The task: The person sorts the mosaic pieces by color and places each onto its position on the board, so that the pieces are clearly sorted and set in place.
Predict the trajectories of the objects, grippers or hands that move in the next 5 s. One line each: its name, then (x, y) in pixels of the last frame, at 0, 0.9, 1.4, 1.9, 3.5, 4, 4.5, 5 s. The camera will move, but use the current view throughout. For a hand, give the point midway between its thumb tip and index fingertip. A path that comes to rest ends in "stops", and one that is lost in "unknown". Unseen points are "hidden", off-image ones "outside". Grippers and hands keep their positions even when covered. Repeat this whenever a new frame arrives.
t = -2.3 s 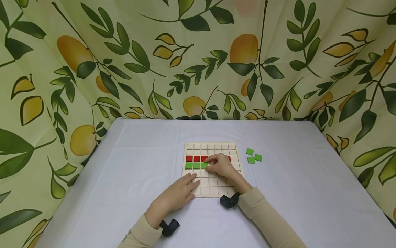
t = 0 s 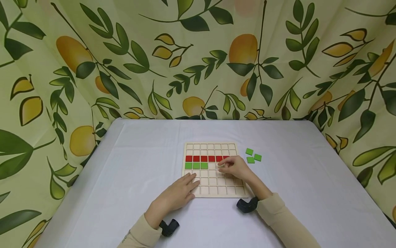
right hand: (221, 170) (232, 167) (238, 166) (243, 165) (255, 161) stops

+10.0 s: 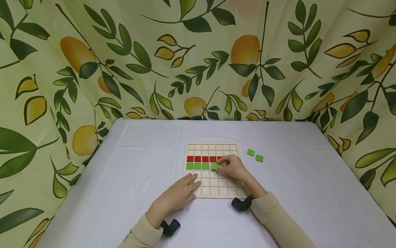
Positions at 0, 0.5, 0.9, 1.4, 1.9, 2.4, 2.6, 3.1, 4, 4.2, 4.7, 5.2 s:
right hand: (218, 169) (217, 168) (217, 168) (217, 168) (218, 168) (223, 167) (226, 167) (232, 166) (244, 162) (247, 161) (254, 159) (260, 158)

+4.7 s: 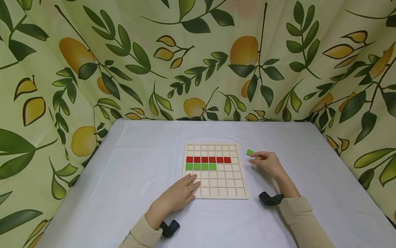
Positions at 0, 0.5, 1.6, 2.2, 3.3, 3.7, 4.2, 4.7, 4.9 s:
green square tile: (258, 158) (258, 158) (259, 158) (259, 158) (256, 160) (254, 160) (251, 161) (246, 162) (244, 163)
right hand: (253, 159) (259, 159) (264, 160) (264, 161) (261, 161) (259, 161) (256, 163) (251, 165) (249, 165)

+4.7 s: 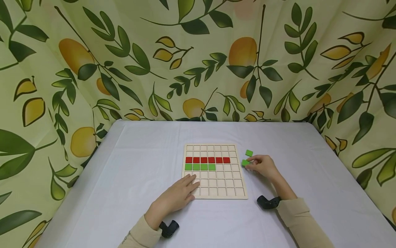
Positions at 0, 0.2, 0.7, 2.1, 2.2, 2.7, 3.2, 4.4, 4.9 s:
green square tile: (245, 163) (244, 163) (241, 165) (231, 166) (230, 167) (227, 167) (224, 167) (221, 167) (220, 167)
right hand: (250, 165) (248, 165) (245, 167) (234, 169) (233, 169) (230, 169) (227, 169) (224, 168) (223, 169)

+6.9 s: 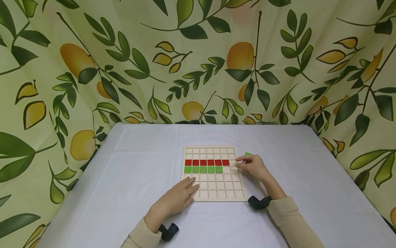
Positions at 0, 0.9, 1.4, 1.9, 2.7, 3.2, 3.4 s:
right hand: (239, 164) (248, 160) (253, 158) stops

